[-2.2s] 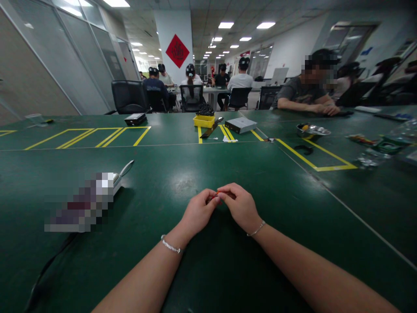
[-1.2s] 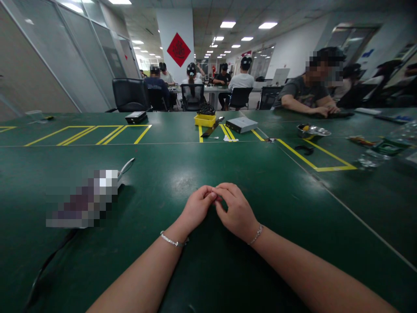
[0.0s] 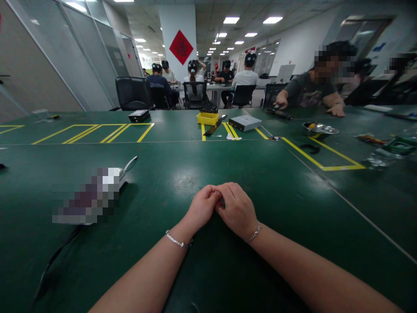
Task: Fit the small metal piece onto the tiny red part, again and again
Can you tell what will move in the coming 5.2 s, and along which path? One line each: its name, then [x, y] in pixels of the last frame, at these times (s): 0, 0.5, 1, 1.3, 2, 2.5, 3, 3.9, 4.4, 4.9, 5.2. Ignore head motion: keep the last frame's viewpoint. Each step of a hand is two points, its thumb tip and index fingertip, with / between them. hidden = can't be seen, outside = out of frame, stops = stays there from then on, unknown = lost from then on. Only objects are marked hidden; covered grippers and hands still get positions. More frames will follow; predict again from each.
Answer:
small metal piece with dark body: hidden hidden [344, 178] [345, 181] [348, 194] hidden hidden [215, 189] [213, 188] [214, 188] [216, 190]
tiny red part: hidden hidden [348, 176] [348, 179] [349, 191] [349, 191] [349, 191] [349, 191] hidden hidden hidden
left hand: [221, 192]/[223, 194] [224, 194]/[225, 195] [216, 187]/[218, 187] [215, 188]/[218, 187] [216, 189]/[220, 184] [217, 190]/[220, 187] [218, 191]/[221, 188] [215, 188]/[218, 189] [216, 189]/[216, 184] [218, 191]/[219, 185] [219, 195]/[218, 190]
right hand: [220, 199]/[215, 191] [222, 199]/[215, 193] [333, 179]/[336, 179] [338, 188]/[342, 192] [234, 197]/[227, 184] [337, 185]/[359, 188] [339, 189]/[340, 192] [271, 176]/[270, 166] [329, 188]/[325, 190] [231, 186]/[230, 182] [230, 188]/[229, 185]

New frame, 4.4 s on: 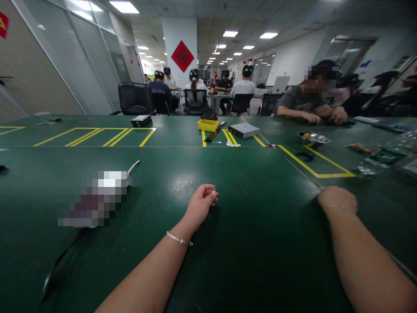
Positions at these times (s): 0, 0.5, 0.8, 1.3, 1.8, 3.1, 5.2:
left hand: [217, 194]/[217, 189] [219, 196]/[220, 191] [220, 200]/[219, 195] [218, 203]/[216, 199] [215, 200]/[214, 201] [213, 194]/[210, 186] [220, 199]/[220, 192]
right hand: [322, 195]/[319, 196] [232, 191]/[230, 188] [230, 193]/[230, 191] [229, 190]/[229, 194] [223, 192]/[217, 197] [339, 191]/[334, 191] unknown

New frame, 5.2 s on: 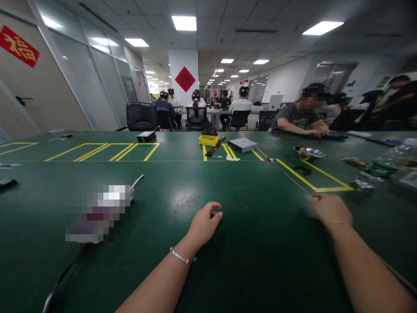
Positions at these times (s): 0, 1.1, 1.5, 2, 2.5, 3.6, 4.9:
left hand: [221, 213]/[221, 207] [215, 205]/[216, 206] [215, 204]/[217, 207] [217, 205]/[218, 205] [219, 207]/[220, 208] [223, 211]/[224, 212] [223, 210]/[224, 213]

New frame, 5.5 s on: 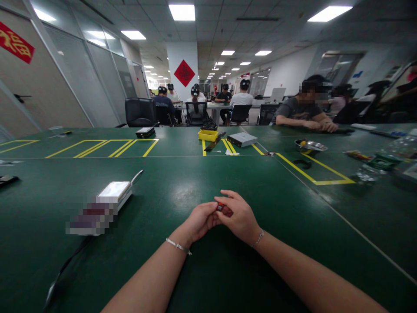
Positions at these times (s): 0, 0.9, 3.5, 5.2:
tiny red part: [221, 204] hidden [323, 201] hidden
left hand: [218, 205]/[225, 207] [214, 198]/[223, 199] [219, 201]/[223, 198] [216, 199]/[218, 199]
right hand: [220, 211]/[215, 199] [325, 202]/[335, 204] [278, 187]/[273, 187] [306, 193]/[302, 193]

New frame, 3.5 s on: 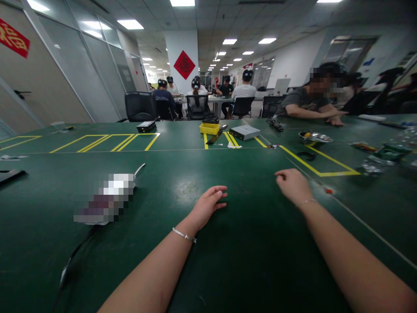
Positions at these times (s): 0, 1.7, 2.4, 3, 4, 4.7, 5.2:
small metal piece with dark body: hidden [222, 192] [219, 195] [219, 196] [218, 194] [297, 174] [315, 182]
tiny red part: [328, 191] hidden [230, 192] [227, 193] [223, 191] [299, 173] [313, 178]
left hand: [222, 192]/[226, 189] [219, 190]/[221, 190] [223, 199]/[220, 192] [223, 199]/[221, 196] [218, 196]/[216, 196] [217, 193]/[214, 185] [210, 186]/[218, 187]
right hand: [281, 178]/[276, 178] [311, 184]/[306, 184] [231, 194]/[229, 190] [227, 194]/[225, 191] [223, 194]/[218, 194] [299, 173]/[299, 172] [339, 189]/[337, 188]

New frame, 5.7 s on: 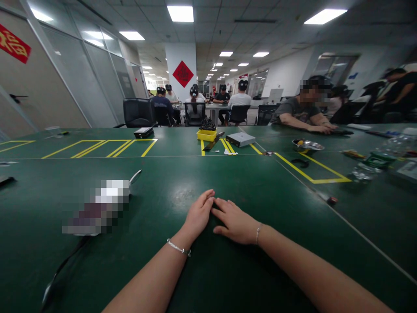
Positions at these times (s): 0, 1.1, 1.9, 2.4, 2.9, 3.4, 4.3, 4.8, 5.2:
small metal piece with dark body: [331, 202] hidden [215, 205] [212, 203] [218, 204] [218, 204] [215, 199] [214, 203] [212, 204]
tiny red part: [334, 199] [334, 199] [334, 199] [292, 200] [256, 202] [223, 203] [226, 202] [225, 202] [221, 204]
left hand: [211, 198]/[214, 190] [210, 196]/[215, 200] [203, 191]/[213, 196] [211, 207]/[208, 194] [217, 204]/[214, 195] [221, 208]/[218, 203] [217, 203]/[217, 198] [217, 206]/[213, 202] [214, 208]/[211, 203]

